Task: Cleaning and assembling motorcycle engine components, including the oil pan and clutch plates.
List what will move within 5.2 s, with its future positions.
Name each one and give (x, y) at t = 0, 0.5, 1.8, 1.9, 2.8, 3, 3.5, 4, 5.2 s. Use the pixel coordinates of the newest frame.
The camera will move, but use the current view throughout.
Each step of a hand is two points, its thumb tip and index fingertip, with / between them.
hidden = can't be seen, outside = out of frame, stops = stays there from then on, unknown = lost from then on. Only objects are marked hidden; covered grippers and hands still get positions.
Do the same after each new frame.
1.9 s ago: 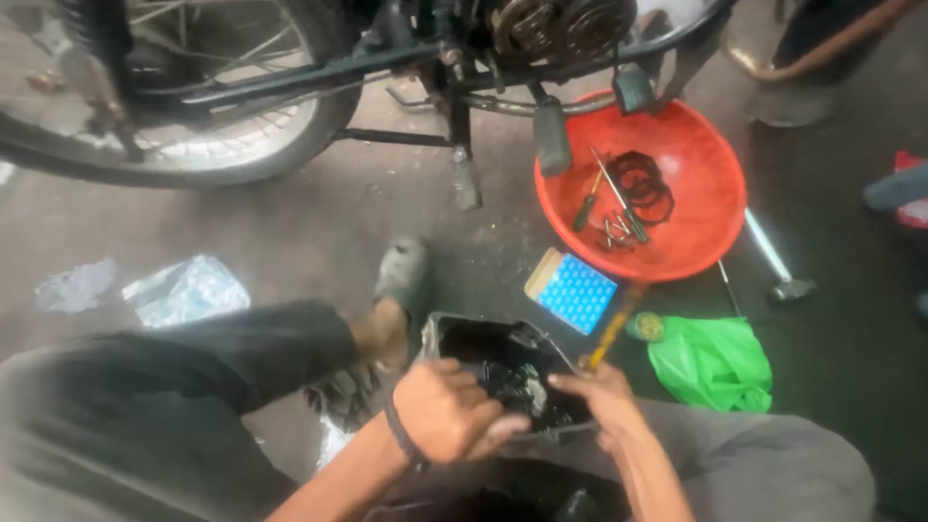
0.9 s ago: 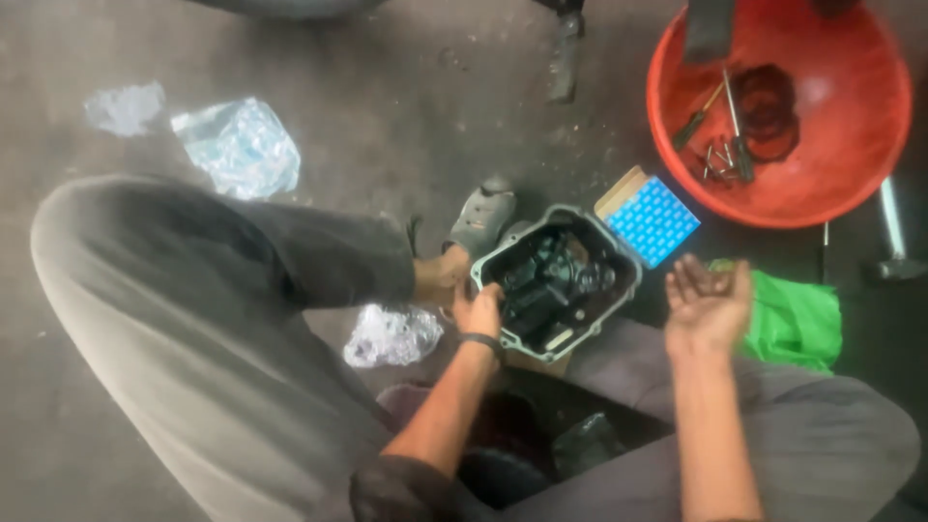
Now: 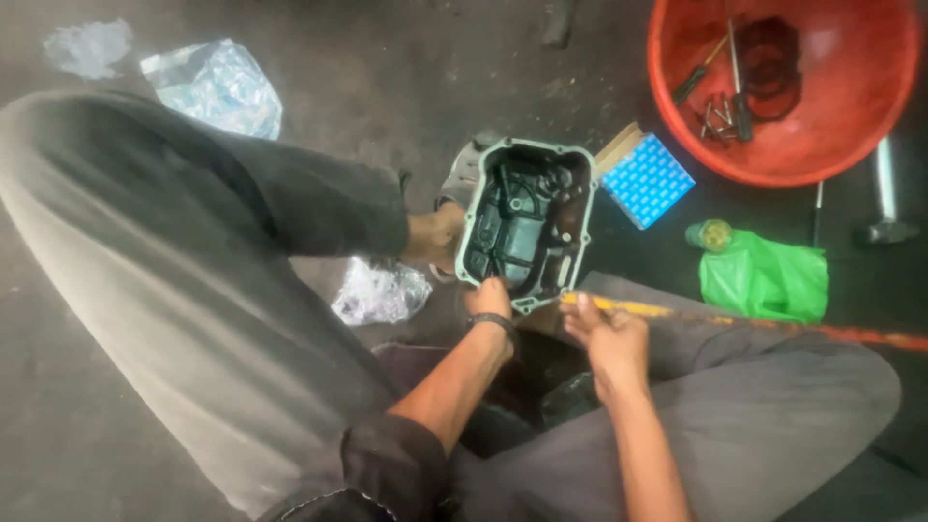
yellow and red hacksaw blade: (740, 322) (757, 297) (762, 290) (757, 278) (724, 255) (740, 264) stops
left hand: (498, 278)/(498, 275) (533, 279)/(515, 286) (541, 282)/(553, 280) (548, 285)/(559, 291) (560, 297)/(571, 300) (557, 288)/(568, 291) (541, 279)/(552, 283) stops
right hand: (581, 298)/(573, 300) (583, 286)/(590, 288) (588, 288)/(593, 284) (585, 289)/(591, 284) (567, 271)/(576, 272) (577, 278)/(585, 278) stops

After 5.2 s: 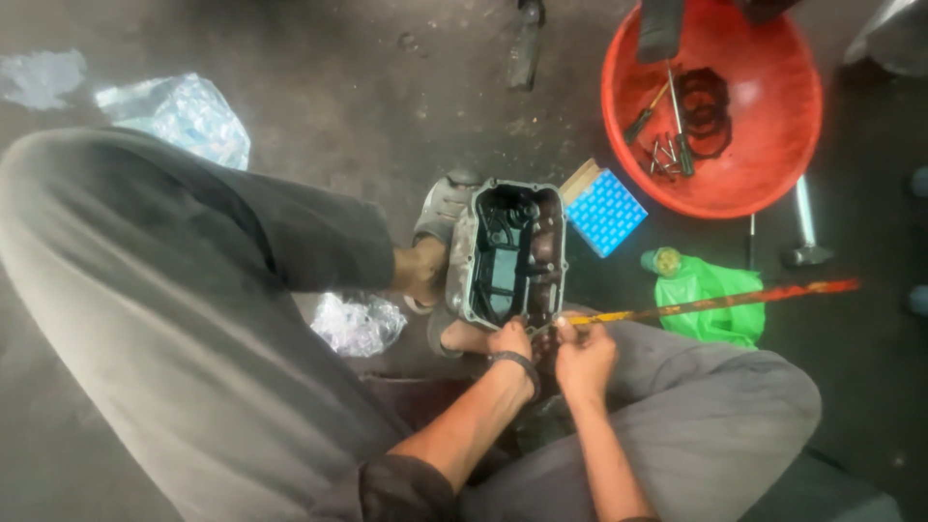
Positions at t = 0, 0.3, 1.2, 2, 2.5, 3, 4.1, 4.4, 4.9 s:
yellow and red hacksaw blade: (708, 303) (699, 297) (673, 327) (644, 309) (732, 304) (707, 282) (723, 295) (697, 281) (715, 287)
right hand: (562, 321)/(569, 324) (559, 318)/(568, 325) (605, 314)/(600, 304) (689, 353)/(673, 353) (568, 321)/(572, 317) (553, 319)/(557, 321) (566, 313)/(569, 319) (553, 312)/(563, 319) (564, 308)/(572, 319)

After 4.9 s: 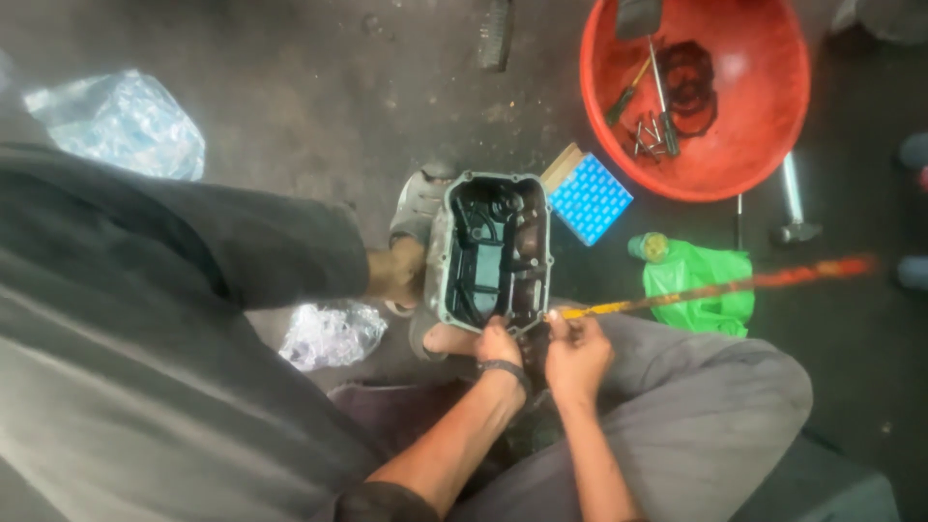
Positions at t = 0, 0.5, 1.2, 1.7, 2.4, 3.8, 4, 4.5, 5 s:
yellow and red hacksaw blade: (713, 290) (695, 263) (649, 268) (690, 262) (706, 274) (705, 442) (736, 444) (689, 355) (691, 373)
left hand: (499, 318)/(514, 324) (483, 316)/(497, 327) (484, 316)/(501, 328) (481, 309)/(497, 322) stops
right hand: (553, 315)/(561, 325) (545, 314)/(548, 315) (556, 312)/(558, 307) (542, 315)/(543, 309) (553, 308)/(554, 304) (602, 332)/(615, 334) (572, 330)/(580, 326) (539, 321)/(541, 321) (535, 323)/(533, 325)

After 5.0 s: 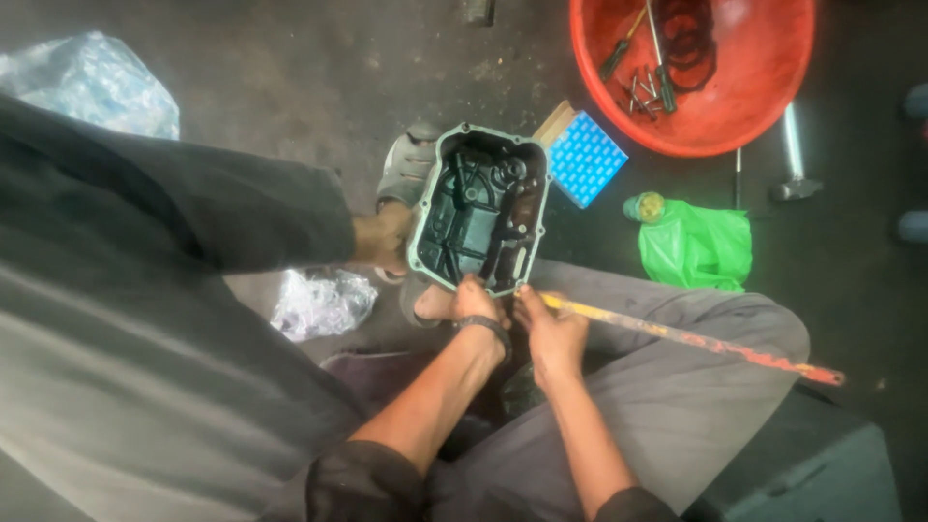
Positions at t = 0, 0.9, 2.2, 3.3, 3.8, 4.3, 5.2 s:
metal engine clutch cover: (480, 209) (484, 209) (486, 210) (487, 214) (489, 213) (470, 234) (482, 222)
yellow and red hacksaw blade: (682, 336) (680, 345) (693, 333) (673, 338) (735, 333) (672, 184) (678, 271)
left hand: (472, 276)/(486, 289) (473, 274)/(488, 287) (477, 274)/(491, 288) (473, 273)/(485, 286) (476, 279)/(487, 295) (508, 293)/(521, 310) (480, 282)/(493, 291)
right hand: (526, 291)/(525, 292) (513, 292)/(517, 299) (535, 289)/(529, 301) (538, 286)/(531, 293) (579, 276)/(571, 278) (646, 204)/(643, 222) (554, 300)/(554, 293)

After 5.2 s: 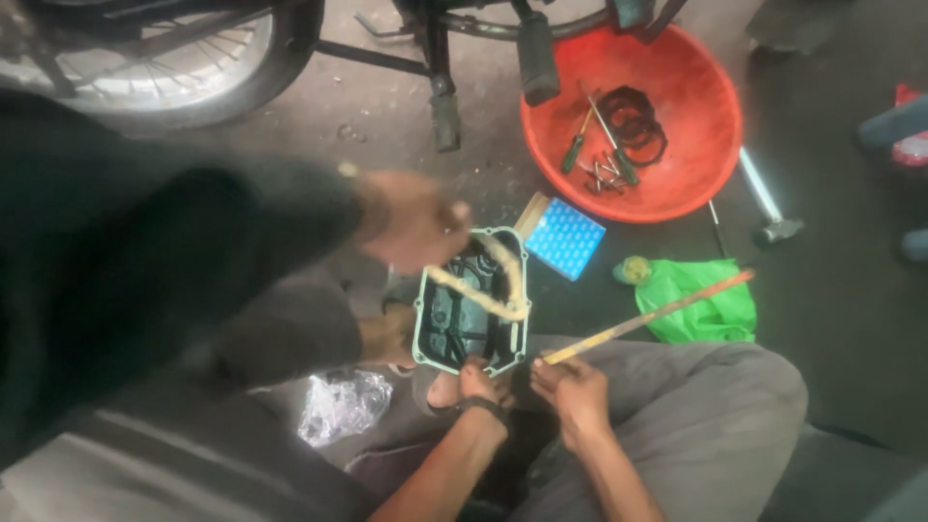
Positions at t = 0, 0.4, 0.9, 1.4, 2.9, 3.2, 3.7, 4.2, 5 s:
yellow and red hacksaw blade: (647, 316) (620, 330) (617, 331) (613, 331) (581, 306) (623, 290) (662, 327) (641, 289) (643, 267)
right hand: (541, 363)/(541, 356) (532, 366)/(534, 362) (527, 362)/(529, 366) (534, 361)/(532, 362) (546, 355)/(541, 358) (542, 359)/(550, 351) (547, 353)/(556, 345) (534, 350)/(539, 343) (533, 329)/(540, 324)

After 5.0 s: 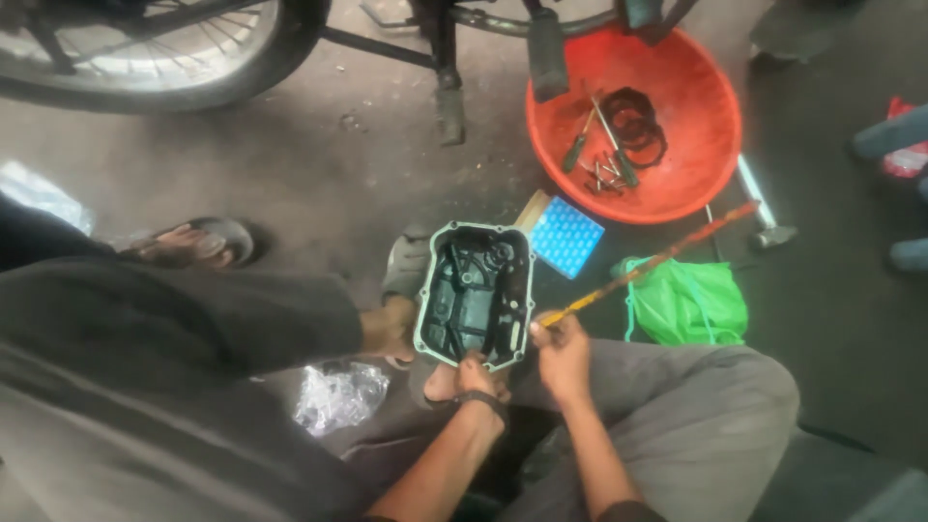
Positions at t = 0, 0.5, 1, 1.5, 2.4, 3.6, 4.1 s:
yellow and red hacksaw blade: (647, 265) (641, 254) (541, 237) (555, 216) (518, 201) (493, 198) (495, 226)
left hand: (477, 351)/(487, 363) (483, 353)/(491, 371) (484, 352)/(505, 356) (451, 325)/(413, 317) (439, 331)/(425, 304) (441, 317)/(427, 299) (446, 315)/(427, 297)
right hand: (534, 324)/(541, 319) (531, 318)/(537, 313) (465, 286)/(469, 278) (451, 288)/(454, 280) (437, 298)/(446, 289) (438, 304)/(448, 298) (437, 304)/(443, 297)

